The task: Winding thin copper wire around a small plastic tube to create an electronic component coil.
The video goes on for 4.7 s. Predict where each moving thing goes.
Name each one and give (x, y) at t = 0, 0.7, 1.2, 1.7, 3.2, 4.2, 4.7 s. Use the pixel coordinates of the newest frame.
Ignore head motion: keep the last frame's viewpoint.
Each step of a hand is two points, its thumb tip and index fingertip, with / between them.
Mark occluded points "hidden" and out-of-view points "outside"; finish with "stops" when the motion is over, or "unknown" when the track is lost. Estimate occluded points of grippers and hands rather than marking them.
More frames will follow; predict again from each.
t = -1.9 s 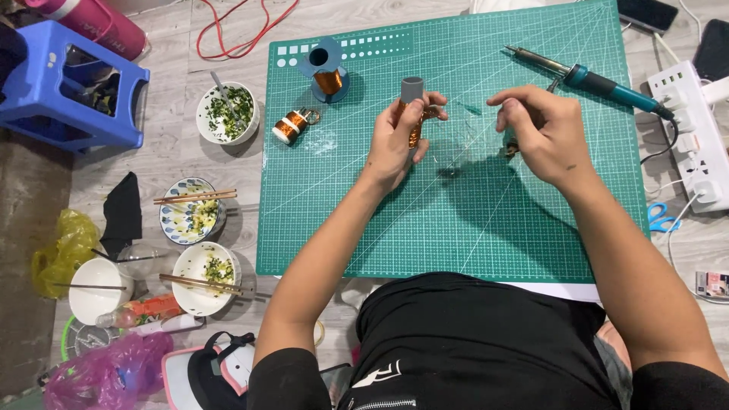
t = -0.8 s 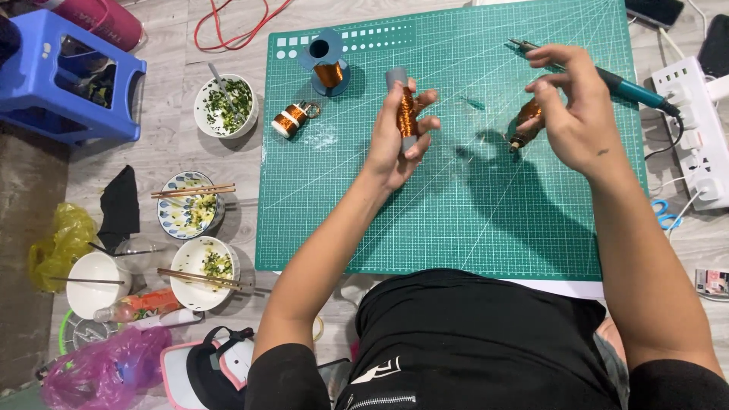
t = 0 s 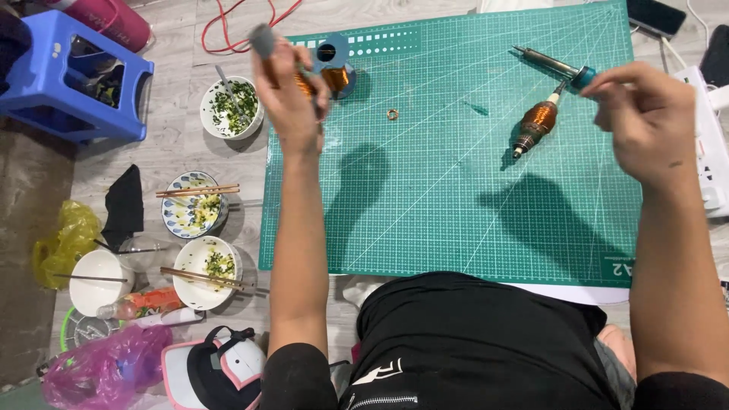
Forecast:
grey plastic tube wound with copper wire: (293, 73) (71, 110) (294, 103) (386, 103) (411, 110) (421, 114) (429, 120)
left hand: (284, 45)/(292, 45) (19, 107)/(45, 79) (279, 82)/(301, 79) (425, 91)/(418, 78) (424, 92)/(426, 94) (442, 104)/(443, 101) (455, 116)/(450, 113)
right hand: (599, 79)/(588, 94) (688, 111)/(674, 123) (636, 146)/(635, 135) (448, 171)/(453, 134) (469, 150)/(453, 142) (471, 153)/(470, 142) (452, 144)/(456, 140)

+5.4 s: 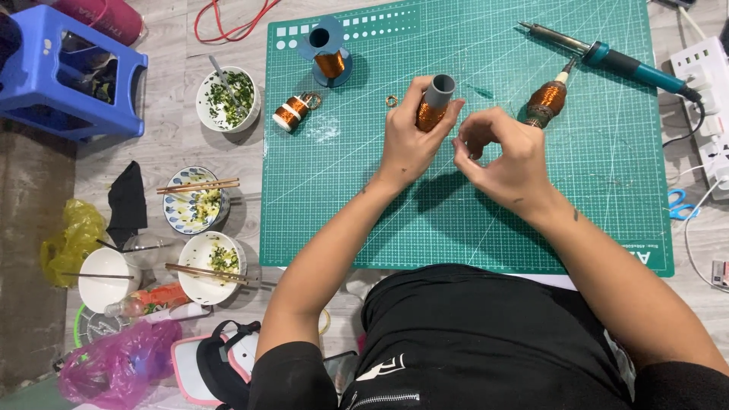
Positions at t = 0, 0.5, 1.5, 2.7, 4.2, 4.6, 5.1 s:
grey plastic tube wound with copper wire: (432, 109) (419, 99) (436, 116) (438, 105) (437, 116) stops
left hand: (460, 105)/(447, 97) (446, 95)/(434, 87) (471, 121)/(466, 119) (458, 95)/(460, 108) (467, 123)/(466, 119) (467, 124)/(469, 119) (466, 123)/(464, 114)
right hand: (455, 139)/(463, 134) (457, 157)/(452, 144) (473, 117)/(471, 109) (530, 100)/(520, 104) (471, 131)/(469, 127) (476, 123)/(474, 123) (484, 119)/(482, 120)

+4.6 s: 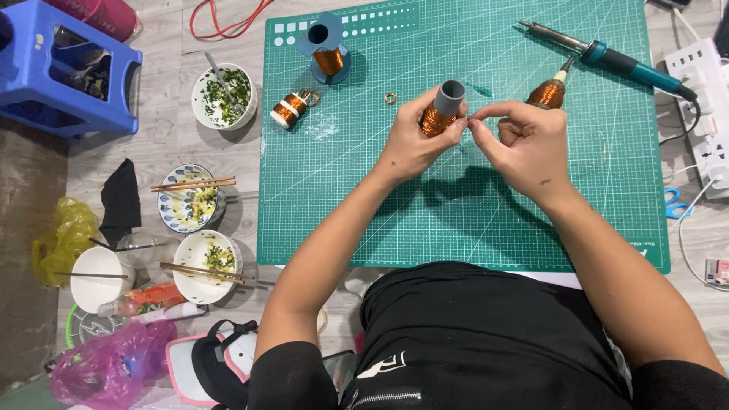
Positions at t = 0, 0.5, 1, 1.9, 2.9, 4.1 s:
right hand: (475, 122)/(473, 121) (483, 118)/(481, 118) (486, 121)/(477, 124) (495, 113)/(492, 113) (492, 125)/(475, 110) (486, 122)/(476, 133)

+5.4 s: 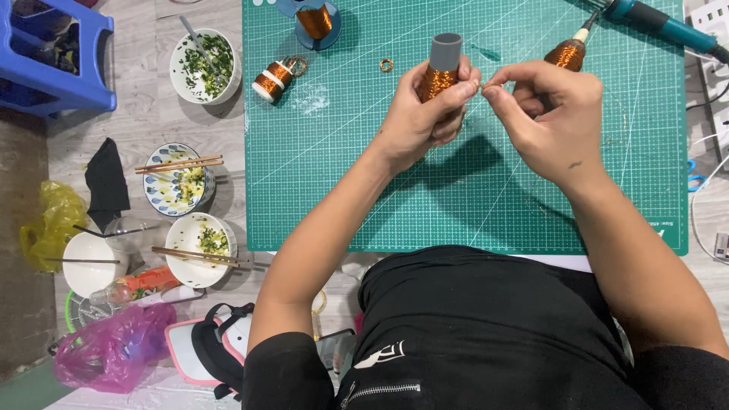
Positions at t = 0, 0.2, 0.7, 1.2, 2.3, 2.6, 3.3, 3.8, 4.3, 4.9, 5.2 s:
grey plastic tube wound with copper wire: (440, 77) (435, 75) (429, 78) (433, 81) (439, 85) (435, 80) (439, 84) (442, 90) (435, 85) (441, 87) (445, 91)
left hand: (473, 87)/(468, 82) (462, 75)/(463, 73) (464, 75)/(461, 74) (471, 75)/(465, 72) (473, 78)/(467, 78) (468, 74)/(464, 68) (472, 81)/(472, 73) (473, 86)/(474, 76) (469, 80)/(467, 75) (474, 85)/(475, 82) (480, 91)/(479, 85)
right hand: (488, 84)/(492, 89) (500, 72)/(497, 79) (484, 89)/(483, 93) (474, 95)/(471, 102) (478, 82)/(478, 76) (492, 74)/(493, 77) (490, 81)/(496, 81) (482, 89)/(488, 88) (488, 83)/(494, 82) (491, 85)/(495, 82) (492, 91)/(498, 84)

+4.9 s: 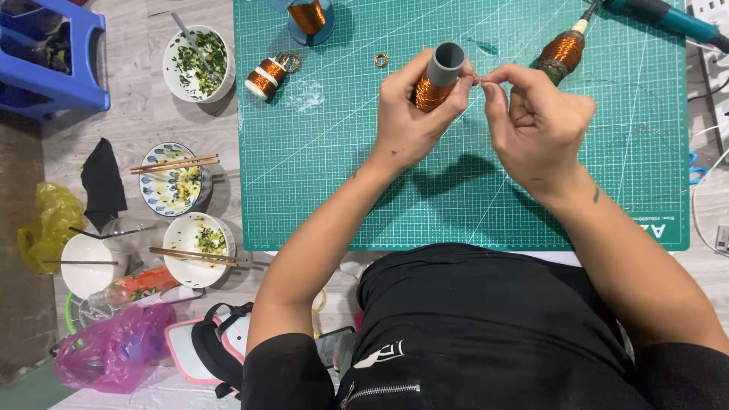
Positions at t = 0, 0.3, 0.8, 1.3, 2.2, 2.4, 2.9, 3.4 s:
left hand: (469, 80)/(471, 77) (476, 86)/(474, 80) (476, 86)/(476, 77) (471, 78)/(471, 76) (469, 77)/(469, 78) (470, 78)/(471, 78) (473, 77)/(467, 81) (459, 57)/(472, 50)
right hand: (488, 80)/(492, 76) (489, 85)/(494, 79) (487, 82)/(494, 80) (488, 81)/(490, 77) (542, 56)/(521, 57) (508, 63)/(506, 68) (468, 81)/(480, 75) (476, 81)/(484, 83)

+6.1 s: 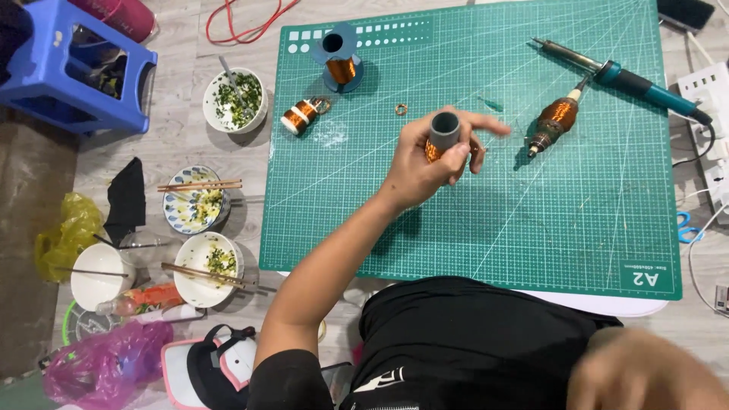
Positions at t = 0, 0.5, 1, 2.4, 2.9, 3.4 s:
grey plastic tube wound with copper wire: (440, 142) (455, 155) (463, 161) (464, 163) (457, 159) (444, 148)
left hand: (469, 142)/(465, 153) (486, 157)/(480, 167) (492, 160)/(488, 172) (501, 170)/(490, 179) (498, 161)/(489, 171) (476, 138)/(469, 148)

